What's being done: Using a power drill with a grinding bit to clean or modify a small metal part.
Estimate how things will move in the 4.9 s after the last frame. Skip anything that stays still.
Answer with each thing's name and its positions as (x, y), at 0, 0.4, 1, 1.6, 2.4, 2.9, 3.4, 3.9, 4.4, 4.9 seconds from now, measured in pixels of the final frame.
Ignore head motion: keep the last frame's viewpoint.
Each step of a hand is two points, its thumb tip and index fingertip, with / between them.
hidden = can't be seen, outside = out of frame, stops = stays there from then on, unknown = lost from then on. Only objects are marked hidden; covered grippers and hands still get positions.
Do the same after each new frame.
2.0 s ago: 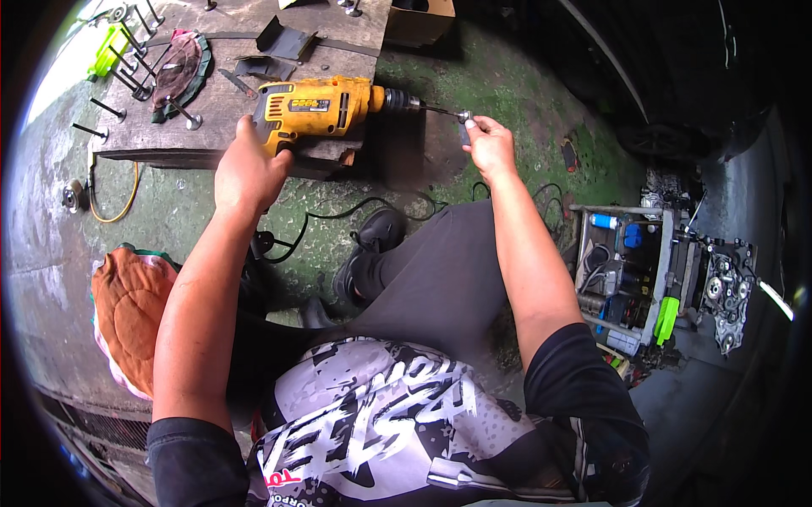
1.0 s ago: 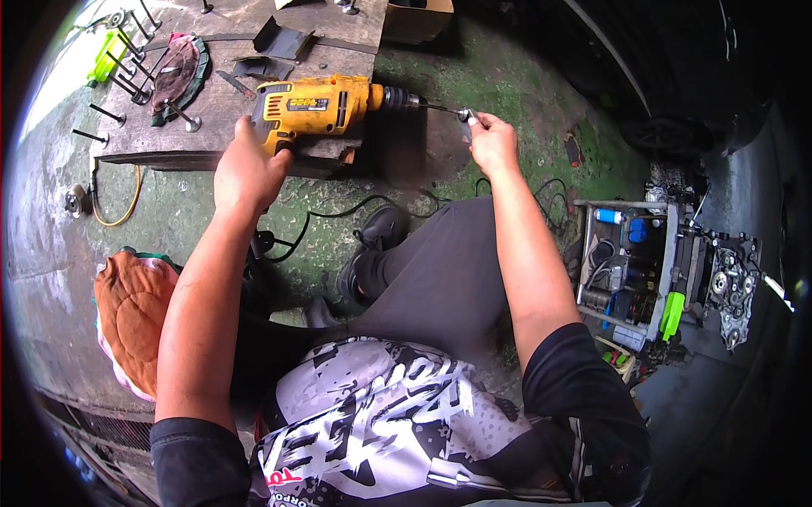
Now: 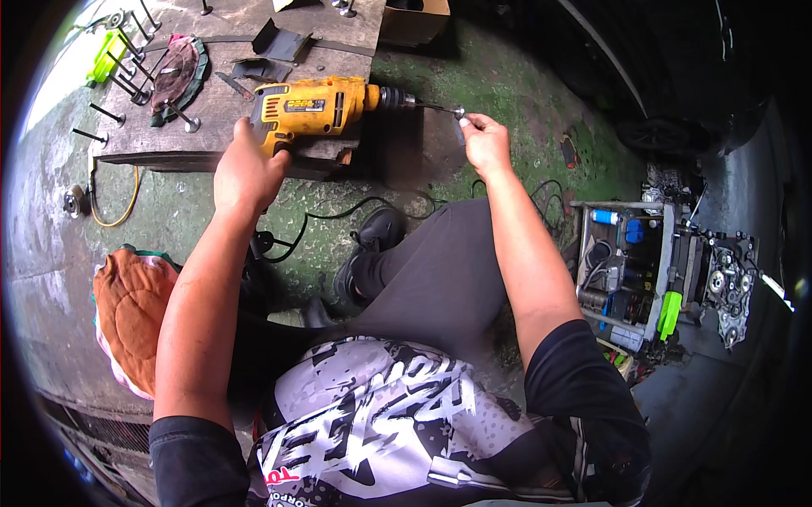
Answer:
small gray sandpaper piece: (461, 129) (460, 129) (460, 130) (460, 129) (460, 129) (460, 130) (460, 129) (459, 130) (459, 130) (471, 115)

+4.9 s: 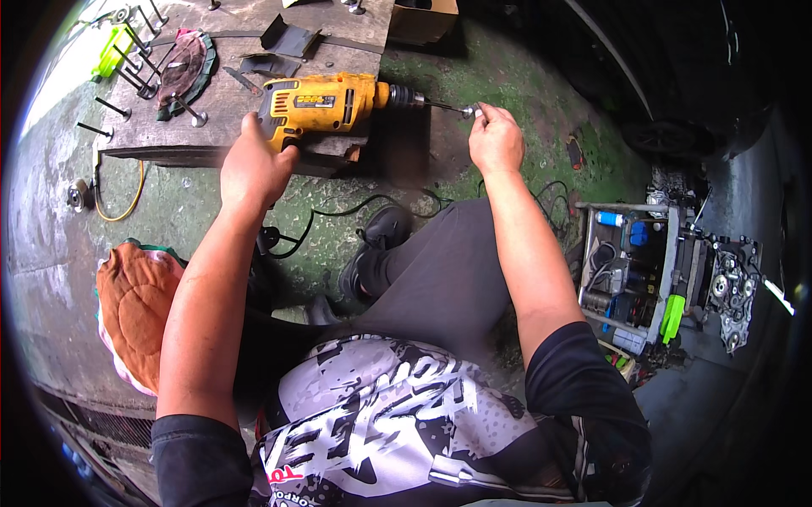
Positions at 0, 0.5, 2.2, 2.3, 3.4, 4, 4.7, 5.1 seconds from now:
small gray sandpaper piece: (480, 114) (473, 118) (483, 106) (480, 108) (472, 110) (471, 109) (471, 97) (493, 103)
right hand: (480, 116)/(479, 107) (474, 119)/(472, 110) (481, 102)/(483, 100) (481, 100)/(482, 100) (467, 105)/(475, 113) (467, 104)/(477, 111) (461, 97)/(474, 103) (489, 97)/(503, 87)

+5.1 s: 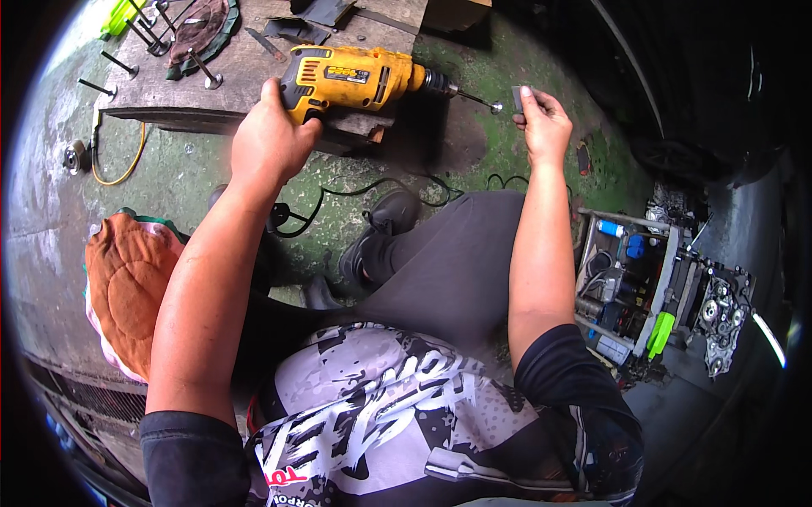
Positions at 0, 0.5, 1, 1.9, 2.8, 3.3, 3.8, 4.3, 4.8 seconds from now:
yellow power drill: (353, 79) (354, 78) (354, 78) (353, 78) (352, 78) (352, 78) (358, 79) (364, 81) (388, 74)
small gray sandpaper piece: (520, 101) (507, 113) (498, 112) (495, 110) (491, 109) (489, 108) (490, 108) (517, 98) (258, 28)
right hand: (517, 95)/(531, 86) (505, 103)/(515, 105) (495, 102)/(507, 106) (492, 99)/(503, 102) (488, 99)/(498, 100) (486, 97)/(496, 99) (485, 98)/(495, 99) (510, 80)/(517, 83) (245, 45)/(271, 30)

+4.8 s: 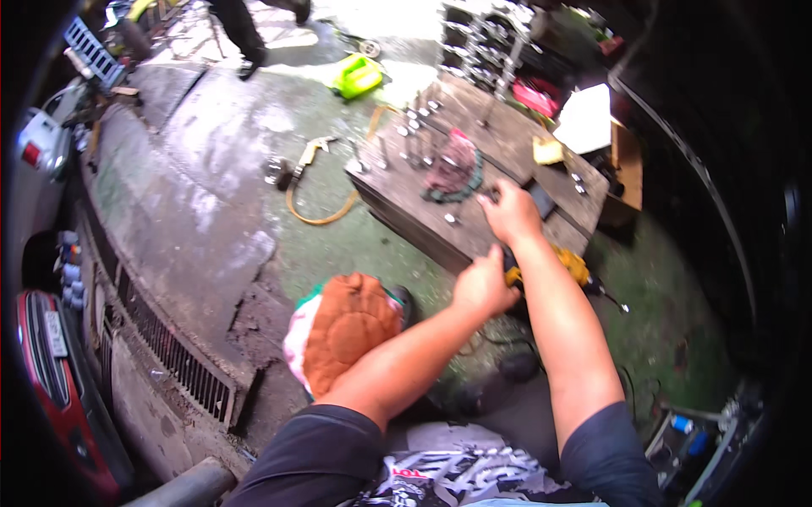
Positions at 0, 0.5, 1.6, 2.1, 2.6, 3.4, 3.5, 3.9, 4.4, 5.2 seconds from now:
yellow power drill: (562, 265) (547, 262) (536, 259) (540, 271) (535, 259) stops
metal engine valve: (617, 302) (601, 287) hidden (623, 314) (606, 295) stops
folded dark sandpaper sheet with yellow backing: (540, 200) (540, 200) (540, 200) (553, 191) (622, 296) (602, 305) stops
left hand: (514, 293)/(493, 256) (517, 290)/(495, 244) (506, 286)/(480, 245) (510, 299)/(488, 252) (503, 281)/(482, 244) (497, 281)/(480, 244) stops
right hand: (476, 200)/(494, 196) (611, 260)/(620, 249) (564, 196)/(574, 208) (562, 194)/(574, 196) (614, 293)/(617, 288) (602, 296)/(598, 289) stops

